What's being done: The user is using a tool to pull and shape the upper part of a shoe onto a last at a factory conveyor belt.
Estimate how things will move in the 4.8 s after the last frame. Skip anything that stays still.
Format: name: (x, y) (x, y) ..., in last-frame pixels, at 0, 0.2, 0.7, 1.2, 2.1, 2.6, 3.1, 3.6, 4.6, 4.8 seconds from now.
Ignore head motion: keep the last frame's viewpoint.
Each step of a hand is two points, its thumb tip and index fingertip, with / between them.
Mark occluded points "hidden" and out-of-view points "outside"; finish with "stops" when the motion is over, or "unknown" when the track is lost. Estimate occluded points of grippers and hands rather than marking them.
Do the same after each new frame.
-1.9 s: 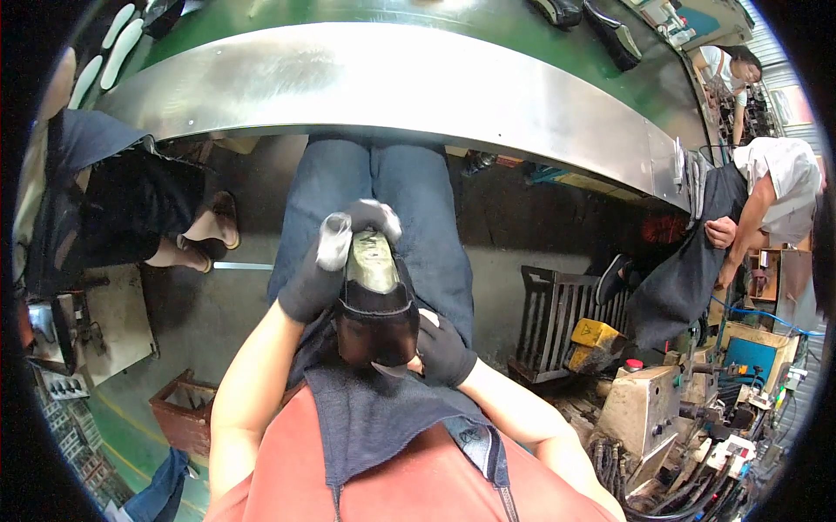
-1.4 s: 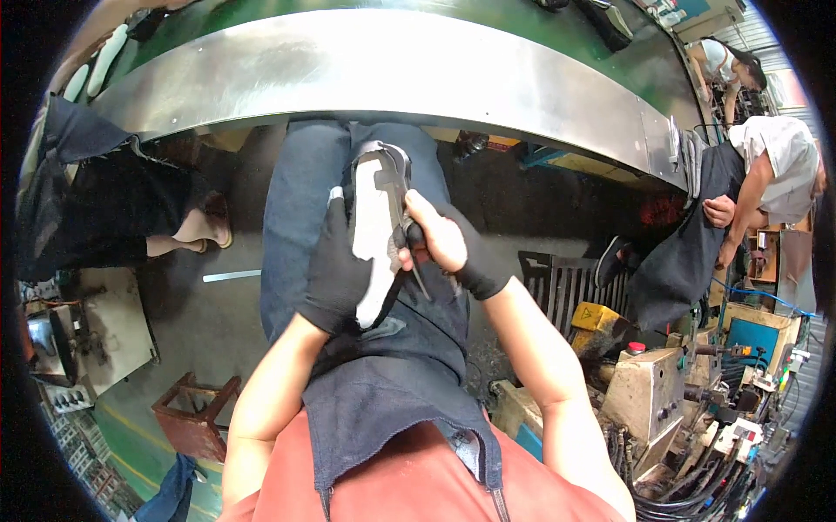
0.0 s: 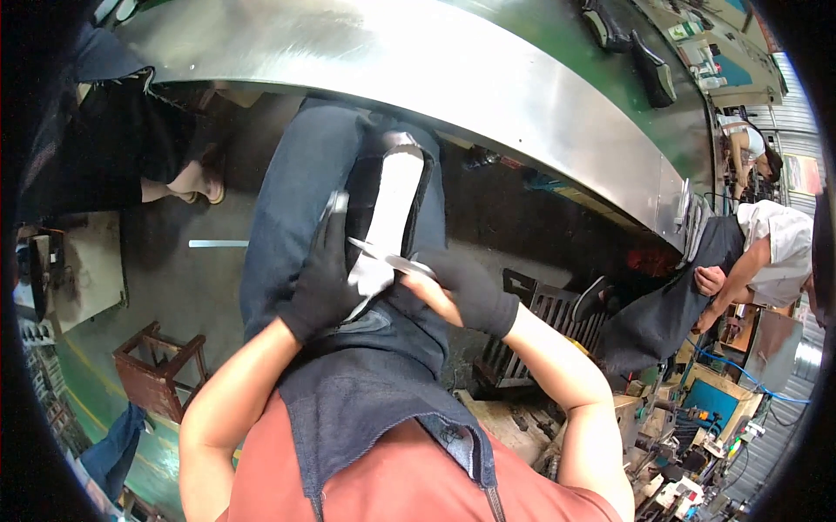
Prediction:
metal lasting pliers: (395, 260) (384, 300) (372, 302) (366, 290) (342, 420) (403, 323) (425, 273) (383, 255) (379, 222) (371, 218)
black leather shoe on a last: (388, 219) (378, 226) (390, 220) (393, 219) (387, 223) (362, 245) (395, 217) (376, 199) (361, 199) (358, 198)
left hand: (376, 278)/(338, 209) (361, 313)/(315, 260) (360, 279)/(355, 251) (360, 290)/(342, 254) (375, 306)/(336, 248) (295, 324)/(281, 251) (352, 259)/(328, 209) (359, 243)/(342, 209) (336, 155)/(378, 179) (336, 155)/(371, 177)
right hand: (405, 287)/(410, 280) (406, 324)/(412, 322) (387, 321)/(401, 317) (394, 305)/(397, 294) (368, 406)/(382, 368) (423, 337)/(432, 324) (437, 301)/(446, 310) (403, 264)/(426, 249) (398, 230)/(392, 268) (394, 242)/(405, 249)

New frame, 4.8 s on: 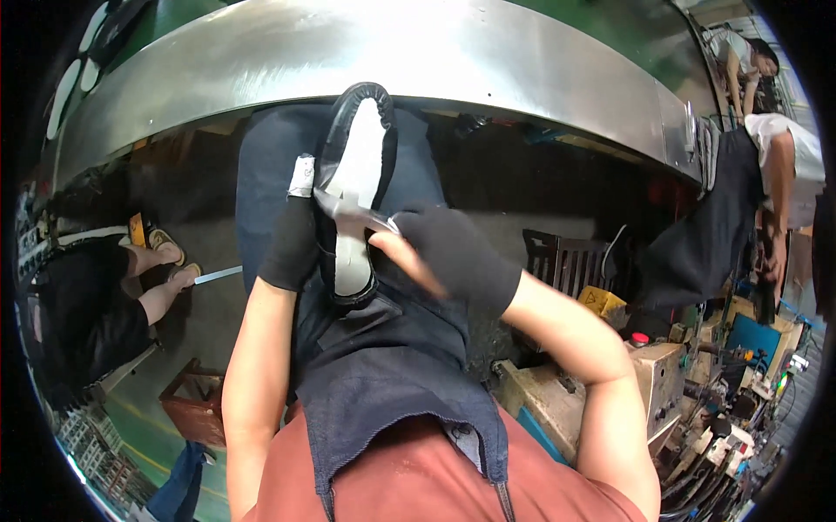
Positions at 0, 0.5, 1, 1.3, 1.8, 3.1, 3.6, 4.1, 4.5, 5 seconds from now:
metal lasting pliers: (355, 214) (371, 211) (347, 323) (448, 249) (378, 186) (414, 253) (425, 234) (411, 195) (404, 190) (431, 266)
black leather shoe on a last: (355, 193) (363, 192) (376, 188) (370, 196) (379, 187) outside stops
black leather shoe on a last: hidden hidden hidden hidden hidden outside outside outside outside (283, 251)
left hand: (309, 159)/(354, 170) (321, 178)/(353, 189) (376, 244)/(334, 164) (341, 172)/(347, 166) (381, 214)/(346, 164) (294, 179)/(314, 159) (321, 64)/(323, 43) outside outside (227, 206)/(219, 163)
right hand: (383, 234)/(398, 238) (393, 235)/(412, 229) (383, 293)/(401, 265) (457, 263)/(455, 283) (405, 221)/(422, 220) (421, 274)/(411, 297) (427, 250)/(416, 277) (416, 202)/(403, 222) (411, 204)/(400, 228) (432, 296)/(420, 274)

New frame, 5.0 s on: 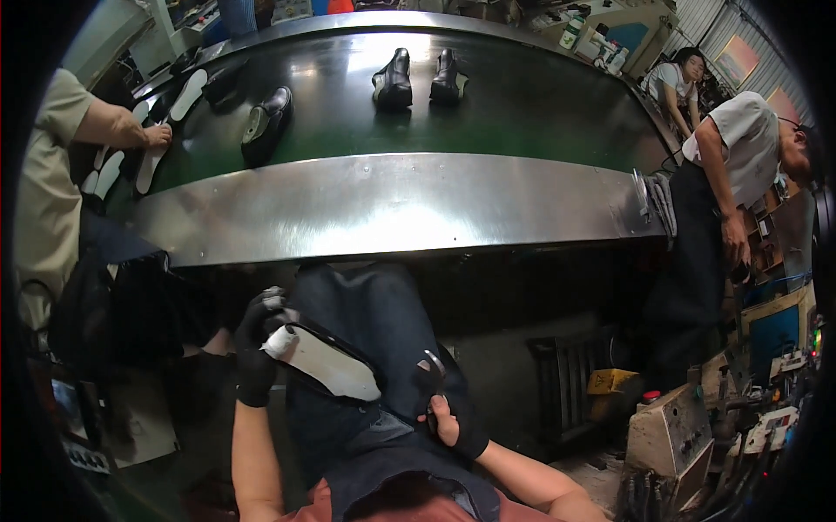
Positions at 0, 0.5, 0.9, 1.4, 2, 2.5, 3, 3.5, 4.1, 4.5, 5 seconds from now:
metal lasting pliers: (434, 372) (382, 352) (389, 337) (390, 340) (410, 490) (407, 457) (405, 296) (393, 347) (382, 323) (420, 374) (410, 371)
black leather shoe on a last: (324, 361) (363, 353) (369, 342) (375, 338) (371, 405) (380, 400) (384, 337) (386, 329) stops
left hand: (284, 327)/(275, 297) (325, 291)/(369, 298) (362, 292)/(380, 295) (373, 289)/(395, 297) (335, 374)/(388, 386) (332, 342)/(366, 343) (370, 335)/(351, 308) (375, 362)/(359, 328) (389, 350)/(356, 313) (367, 364)/(367, 360) (384, 382)/(352, 350)
right hand: (436, 393)/(426, 379) (397, 370)/(374, 375) (388, 362)/(387, 378) (389, 365)/(382, 379) (414, 482)/(415, 454) (403, 455)/(398, 428) (416, 302)/(401, 332) (411, 359)/(433, 358) (408, 349)/(420, 344) (434, 388)/(444, 404) (423, 389)/(436, 387)

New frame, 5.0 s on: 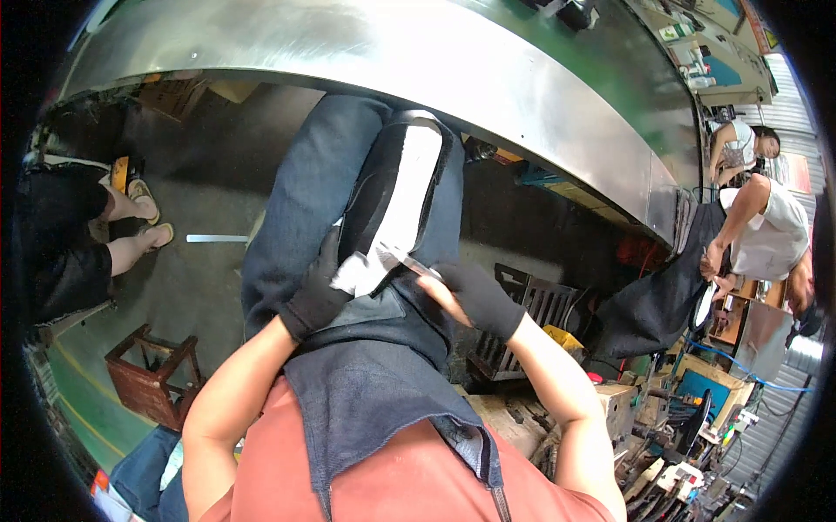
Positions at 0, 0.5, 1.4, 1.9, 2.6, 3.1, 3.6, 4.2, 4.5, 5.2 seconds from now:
metal lasting pliers: (413, 264) (386, 279) (393, 272) (414, 248) (418, 241) (432, 226) (406, 249) (451, 226) (349, 279) (468, 251)
black leather shoe on a last: (395, 202) (397, 205) (406, 203) (398, 184) (374, 191) (401, 198) (392, 198) (378, 198) (390, 189) (389, 209)
left hand: (374, 268)/(344, 216) (378, 281)/(348, 221) (386, 282)/(358, 209) (384, 214)/(367, 176) (368, 171)/(399, 181) (411, 189)/(403, 163) (404, 257)/(394, 163) (384, 209)/(378, 187) (389, 248)/(380, 204) (381, 165)/(405, 186)
right hand: (424, 291)/(435, 291) (415, 311)/(426, 305) (422, 291)/(437, 292) (436, 265)/(458, 254) (432, 269)/(432, 278) (448, 253)/(456, 247) (431, 281)/(445, 266) (468, 276)/(463, 275) (389, 307)/(417, 282) (481, 280)/(492, 289)

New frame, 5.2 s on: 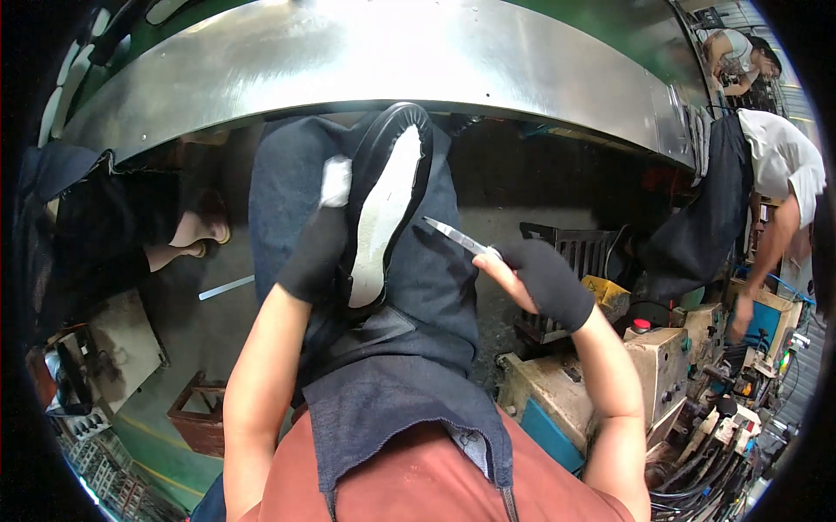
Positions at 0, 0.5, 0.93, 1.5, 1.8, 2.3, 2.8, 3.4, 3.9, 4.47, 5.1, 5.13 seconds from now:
metal lasting pliers: (457, 236) (405, 191) (442, 269) (436, 274) (419, 228) (408, 190) (422, 213) (396, 254) (362, 235) (376, 240) (426, 408) (428, 408)
black leather shoe on a last: (383, 206) (382, 196) (349, 83) outside outside outside outside outside outside outside hidden hidden
black leather shoe on a last: hidden hidden outside outside outside outside (273, 57) (343, 243) (340, 241) (341, 233) (355, 338) (359, 339)
left hand: (339, 177)/(377, 187) (397, 246)/(366, 176) (341, 72)/(355, 64) (339, 168)/(360, 163) (323, 10)/(296, 0) outside (188, 115)/(177, 84) (304, 137)/(358, 158) (305, 157)/(361, 178) (310, 158)/(361, 170) (337, 310)/(338, 255) (341, 310)/(340, 256)
right hand: (476, 265)/(495, 269) (426, 225)/(436, 229) (450, 286)/(432, 306) (444, 291)/(430, 313) (418, 243)/(416, 261) (413, 189)/(404, 216) (422, 227)/(418, 228) (413, 298)/(392, 314) (369, 278)/(371, 308) (387, 261)/(360, 307) (410, 395)/(403, 363) (411, 393)/(407, 364)

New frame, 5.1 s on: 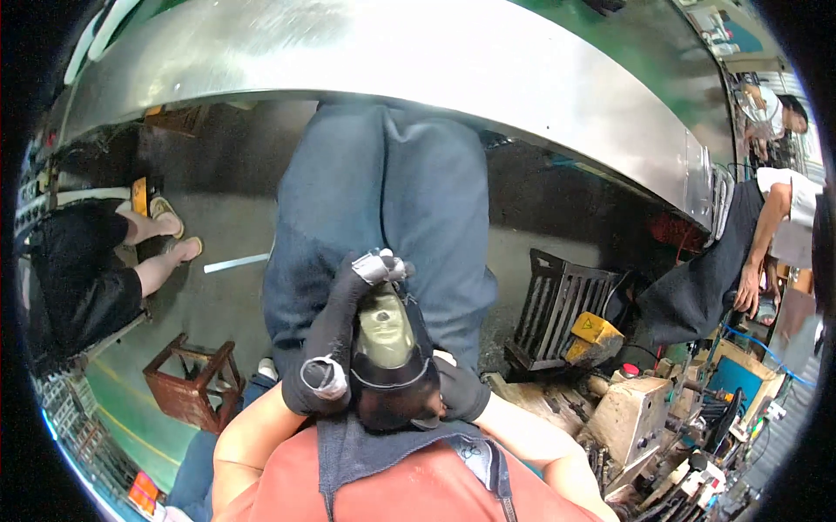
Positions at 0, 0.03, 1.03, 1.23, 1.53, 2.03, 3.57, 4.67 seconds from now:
metal lasting pliers: (426, 422) (428, 422) (423, 423) (449, 248) (451, 220) (442, 238) (449, 310) (405, 336)
black leather shoe on a last: (392, 355) (394, 355) (381, 344) (401, 238) (407, 242) (420, 222) (412, 225) (403, 227)
left hand: (375, 322)/(381, 264) (377, 322)/(382, 265) (343, 255)/(384, 255) (364, 217)/(382, 197) (391, 256)/(370, 207) (410, 237)/(373, 191) (403, 273)/(390, 247) (397, 300)/(371, 255)
right hand: (411, 406)/(410, 375) (413, 405)/(413, 376) (399, 386)/(390, 353) (440, 297)/(411, 303) (464, 247)/(439, 262) (459, 258)/(477, 253) (466, 325)/(482, 315) (434, 360)/(457, 342)

